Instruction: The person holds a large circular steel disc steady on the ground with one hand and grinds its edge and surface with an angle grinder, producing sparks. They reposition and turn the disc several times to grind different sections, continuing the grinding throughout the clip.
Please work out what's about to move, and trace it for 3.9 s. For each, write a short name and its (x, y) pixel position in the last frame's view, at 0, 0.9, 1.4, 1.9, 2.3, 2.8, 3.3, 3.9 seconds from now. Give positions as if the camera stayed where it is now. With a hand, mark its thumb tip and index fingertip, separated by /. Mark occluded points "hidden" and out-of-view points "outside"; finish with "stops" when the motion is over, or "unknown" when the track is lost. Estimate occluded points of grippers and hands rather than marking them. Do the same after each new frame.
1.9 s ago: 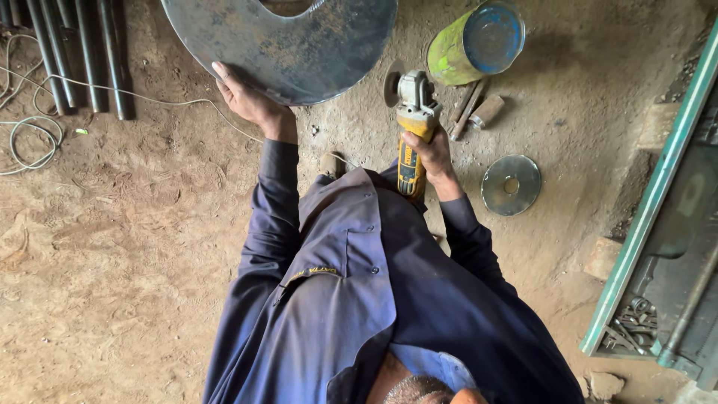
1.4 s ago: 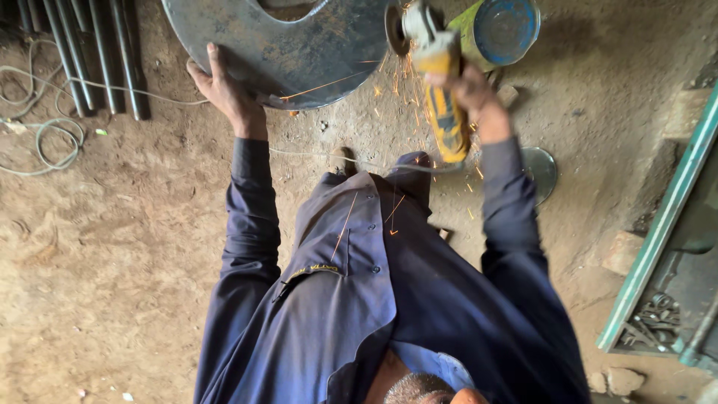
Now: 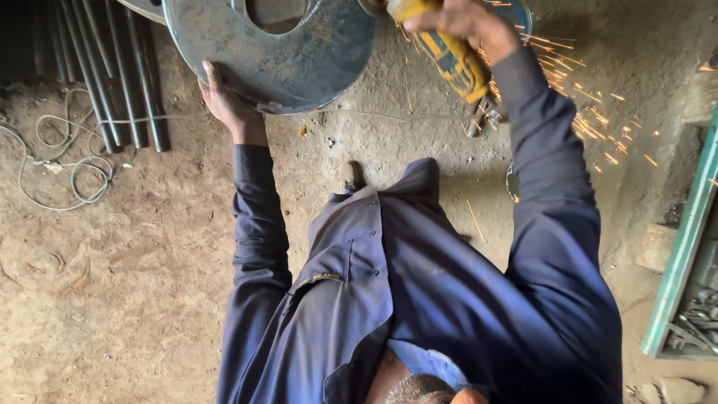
large steel disc with center hole: (275, 58) (264, 61) (286, 60) (291, 67) (291, 67) (288, 68) (272, 49) (268, 48)
yellow angle grinder: (435, 40) (404, 150) (394, 140) (410, 88) (349, 139) (389, 109) (331, 153) (419, 156)
left hand: (203, 63)/(205, 57) (218, 83)/(220, 84) (297, 119)/(271, 59) (275, 96)/(278, 56) (267, 97)/(271, 56) (264, 102)/(271, 57) (256, 90)/(267, 57) (285, 98)/(303, 75)
right hand: (409, 36)/(408, 16) (392, 163)/(395, 142) (386, 148)/(389, 132) (402, 99)/(400, 81) (345, 166)/(359, 141) (376, 128)/(377, 106) (330, 173)/(342, 147) (409, 161)/(415, 150)

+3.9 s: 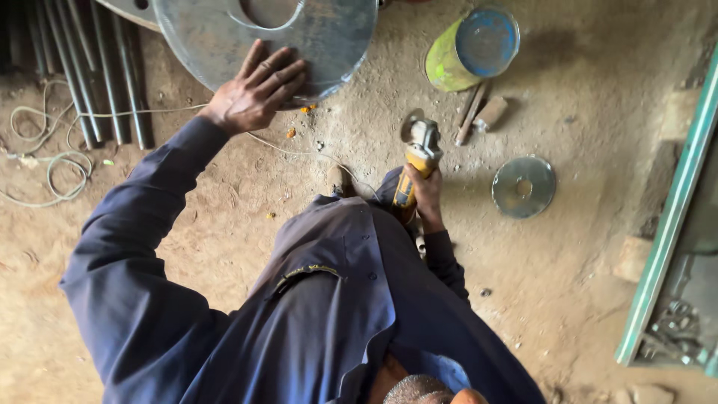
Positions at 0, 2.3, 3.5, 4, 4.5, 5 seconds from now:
large steel disc with center hole: (267, 43) hidden hidden hidden (263, 18) (278, 65)
yellow angle grinder: (417, 159) (427, 46) (418, 71) (319, 138) (410, 141) (458, 151)
right hand: (407, 164)/(413, 153) (410, 60)/(410, 40) (412, 80)/(408, 65) (315, 163)/(321, 135) (399, 138)/(404, 129) (457, 140)/(456, 137)

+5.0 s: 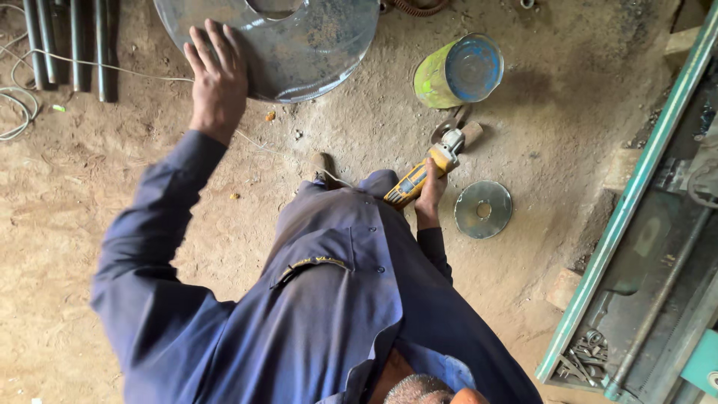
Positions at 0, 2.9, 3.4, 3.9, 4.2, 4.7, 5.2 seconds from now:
large steel disc with center hole: (275, 47) hidden hidden outside outside (283, 26) (271, 21)
yellow angle grinder: (432, 165) (412, 70) (313, 91) (372, 141) (416, 151) (425, 157) (425, 143)
right hand: (432, 154)/(432, 152) (404, 74)/(403, 62) (296, 115)/(313, 84) (354, 151)/(362, 131) (404, 149)/(413, 138) (422, 148)/(429, 142) (422, 131)/(429, 125)

